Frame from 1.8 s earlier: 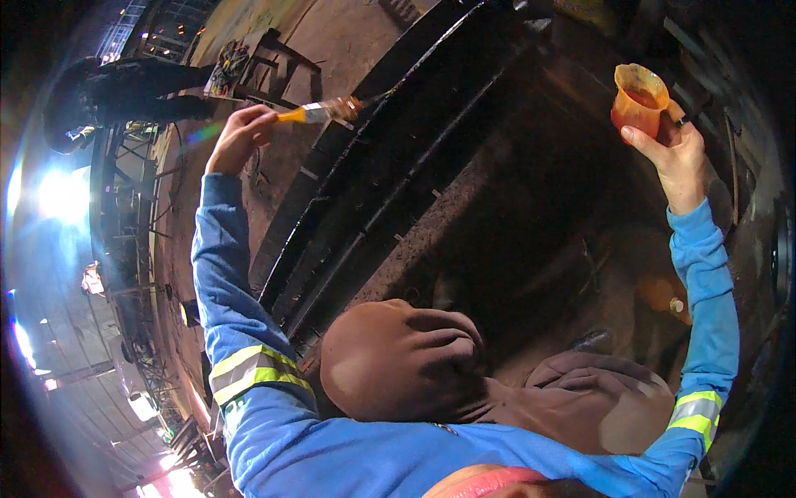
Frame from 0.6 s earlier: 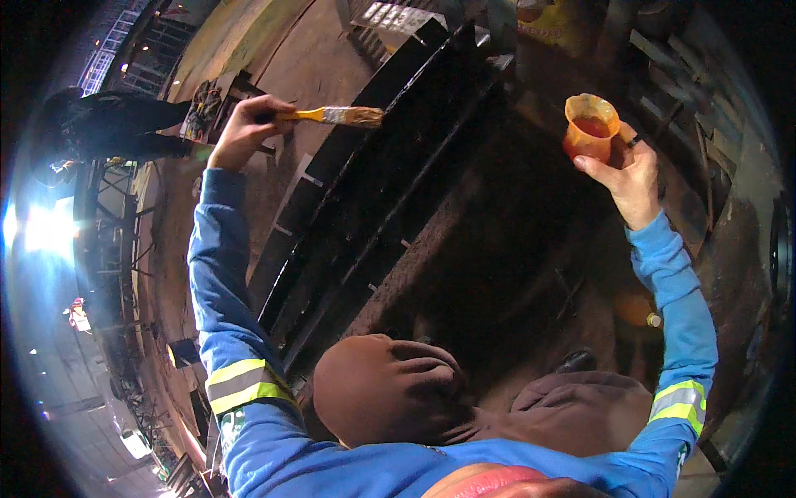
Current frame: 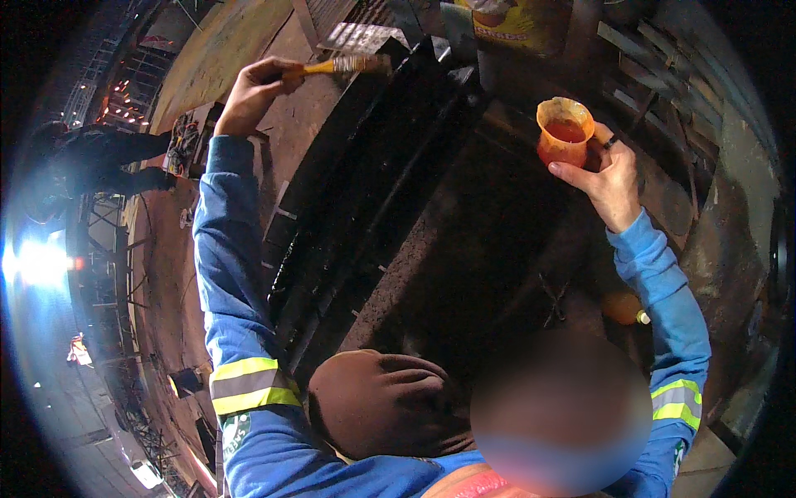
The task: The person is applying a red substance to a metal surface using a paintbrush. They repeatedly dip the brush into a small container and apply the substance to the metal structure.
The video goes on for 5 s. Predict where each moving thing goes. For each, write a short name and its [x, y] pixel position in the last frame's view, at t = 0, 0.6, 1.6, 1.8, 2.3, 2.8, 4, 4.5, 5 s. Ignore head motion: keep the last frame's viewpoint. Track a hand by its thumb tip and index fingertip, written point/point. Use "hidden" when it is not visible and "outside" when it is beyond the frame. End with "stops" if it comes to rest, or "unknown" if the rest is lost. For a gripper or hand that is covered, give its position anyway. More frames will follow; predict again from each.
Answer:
yellow-handled paintbrush: [336, 66] [397, 35] [309, 195] [267, 238] [95, 285] [79, 395] hidden hidden hidden
small orange plastic cup: [563, 134] [562, 132] hidden hidden hidden hidden [42, 346] [74, 406] [67, 363]
left hand: [299, 78]/[306, 65] [367, 40]/[378, 24] [281, 209]/[285, 199] [245, 256]/[250, 241] [91, 332]/[105, 322] [88, 427]/[92, 417] unknown

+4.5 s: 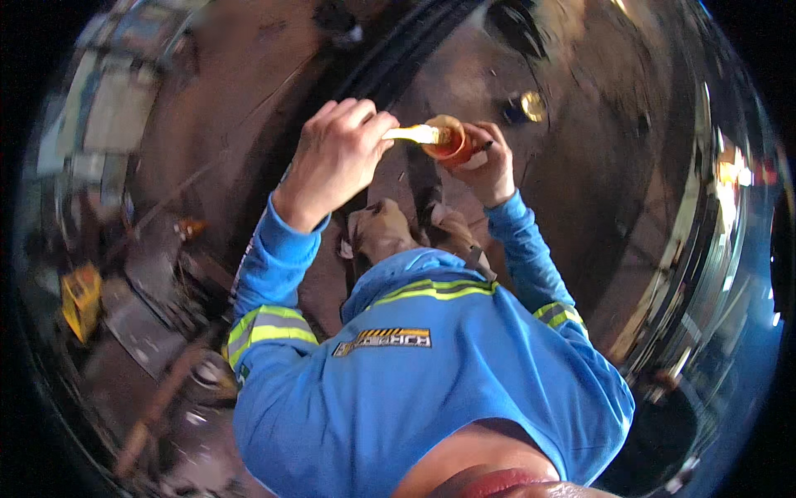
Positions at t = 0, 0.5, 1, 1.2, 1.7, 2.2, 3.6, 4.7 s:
yellow-handled paintbrush: [413, 133] [289, 296] [279, 286] [287, 270] [277, 268] [268, 352] [250, 304] [241, 316]
small orange plastic cup: [448, 141] [312, 244] [287, 254] [291, 241] [288, 234] [295, 245] [263, 251] [251, 245]
left hand: [389, 147]/[392, 135] [294, 310]/[283, 308] [285, 300]/[278, 300] [293, 282]/[288, 284] [285, 275]/[281, 280] [275, 347]/[267, 348] [255, 299]/[255, 305] [244, 310]/[246, 317]
right hand: [447, 163]/[458, 126] [331, 252]/[307, 237] [298, 256]/[281, 249] [301, 247]/[288, 236] [300, 239]/[284, 229] [307, 249]/[293, 242] [274, 260]/[256, 244] [262, 248]/[250, 244]

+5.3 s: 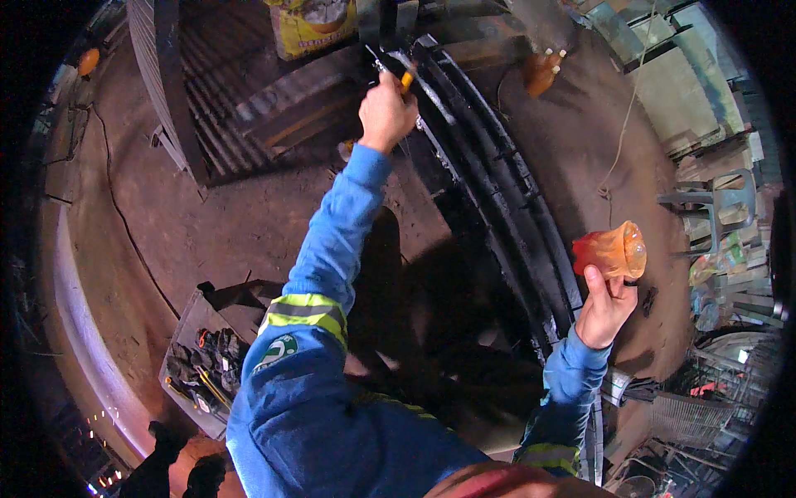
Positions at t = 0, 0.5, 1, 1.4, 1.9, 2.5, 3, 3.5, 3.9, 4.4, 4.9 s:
yellow-handled paintbrush: [407, 80] [391, 55] [422, 70] [430, 73] [476, 166] [376, 60] [462, 160] [459, 107] [465, 79] [418, 100] [477, 157]
small orange plastic cup: [611, 251] [608, 248] [606, 247] [609, 248] [609, 241] [615, 244] [613, 239] [612, 240] [613, 239] [618, 239] [619, 236]
left hand: [409, 96]/[395, 85] [396, 65]/[378, 61] [428, 96]/[414, 83] [437, 105]/[423, 88] [470, 201]/[462, 174] [361, 67]/[360, 62] [442, 176]/[436, 165] [444, 116]/[456, 104] [472, 73]/[469, 61] [414, 115]/[403, 104] [486, 191]/[474, 178]
right hand: [588, 268]/[607, 245] [585, 265]/[606, 239] [583, 263]/[604, 239] [584, 265]/[607, 239] [583, 257]/[609, 231] [589, 259]/[614, 235] [587, 254]/[612, 230] [584, 258]/[607, 236] [584, 255]/[619, 230] [590, 254]/[624, 231] [594, 247]/[626, 225]

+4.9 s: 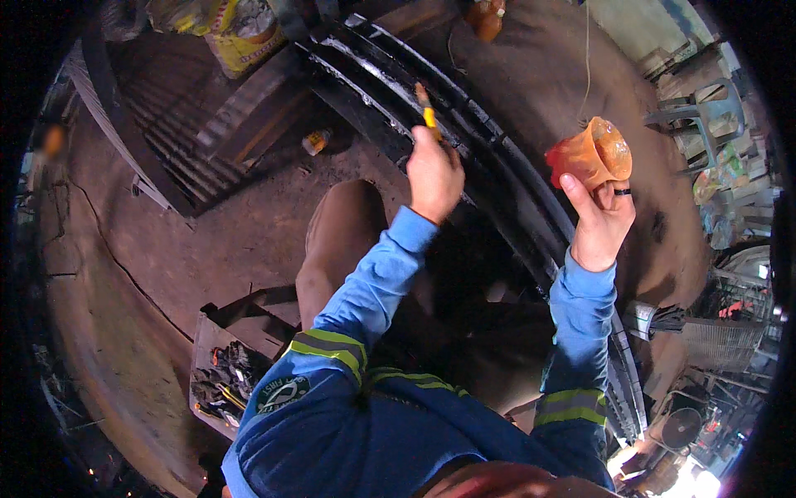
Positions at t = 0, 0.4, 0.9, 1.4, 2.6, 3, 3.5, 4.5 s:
yellow-handled paintbrush: [429, 116] [385, 80] [442, 139] [409, 115] [474, 161] [448, 145] [447, 131] [452, 116]
small orange plastic cup: [591, 156] [591, 160] [589, 155] [593, 155] [583, 150] [579, 143] [594, 147] [589, 147]
left hand: [448, 147]/[432, 136] [399, 99]/[380, 93] [419, 144]/[424, 132] [413, 140]/[401, 130] [478, 188]/[464, 176] [455, 150]/[443, 146] [450, 82]/[437, 93] [462, 75]/[442, 80]
right hand: [564, 173]/[596, 144] [563, 182]/[598, 149] [560, 176]/[597, 142] [562, 177]/[600, 145] [554, 171]/[588, 139] [552, 165]/[584, 133] [567, 165]/[598, 133] [562, 167]/[595, 136]

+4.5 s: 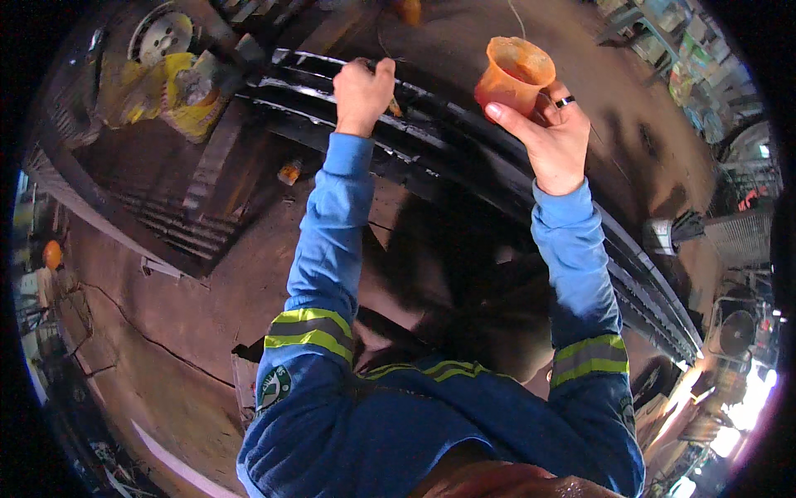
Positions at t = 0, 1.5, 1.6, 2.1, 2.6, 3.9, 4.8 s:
yellow-handled paintbrush: [392, 103] [285, 24] [295, 42] [563, 245] [537, 273] [561, 66] [390, 101]
small orange plastic cup: [514, 78] [566, 176] [555, 186] [552, 234] [554, 270] [529, 288] [522, 284]
left hand: [385, 63]/[371, 75] [296, 81]/[306, 45] [303, 94]/[312, 59] [533, 242]/[552, 234] [523, 269]/[524, 260] [535, 113]/[535, 62] [375, 102]/[371, 89]
right hand: [493, 107]/[518, 66] [545, 203]/[571, 172] [539, 216]/[560, 178] [545, 259]/[562, 227] [545, 289]/[565, 261] [521, 310]/[540, 281] [515, 304]/[531, 277]

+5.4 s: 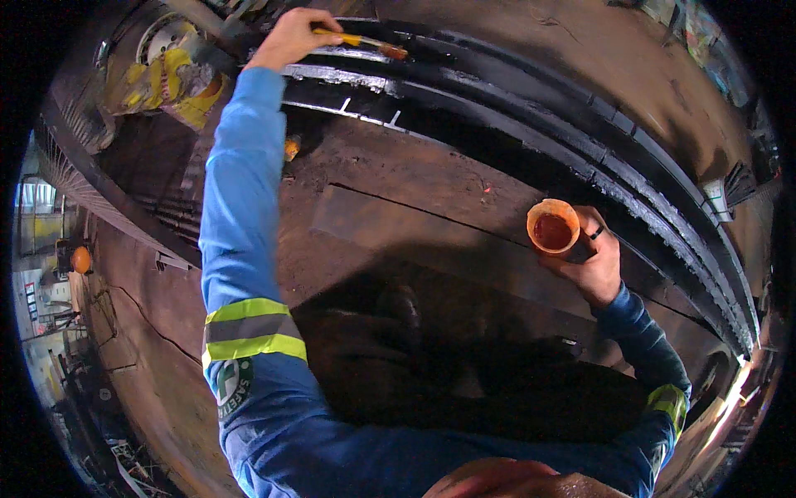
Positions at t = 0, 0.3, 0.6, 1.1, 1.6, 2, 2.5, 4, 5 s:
yellow-handled paintbrush: [354, 40] [342, 33] [397, 26] [372, 45] [376, 28] [417, 29] [413, 49] [410, 43] [405, 49]
small orange plastic cup: [553, 228] [542, 228] [537, 225] [534, 225] [526, 223] [528, 224] [523, 226] [523, 221] [530, 216]
left hand: [329, 37]/[326, 26] [328, 35]/[326, 25] [370, 23]/[369, 11] [354, 39]/[350, 27] [358, 28]/[356, 16] [394, 23]/[388, 11] [399, 41]/[394, 28] [396, 36]/[390, 24] [392, 45]/[383, 32]
right hand: [542, 259]/[557, 216] [536, 260]/[549, 216] [534, 258]/[544, 211] [529, 257]/[538, 211] [525, 257]/[536, 210] [526, 258]/[537, 211] [521, 261]/[532, 213] [524, 260]/[539, 210] [526, 252]/[544, 204]

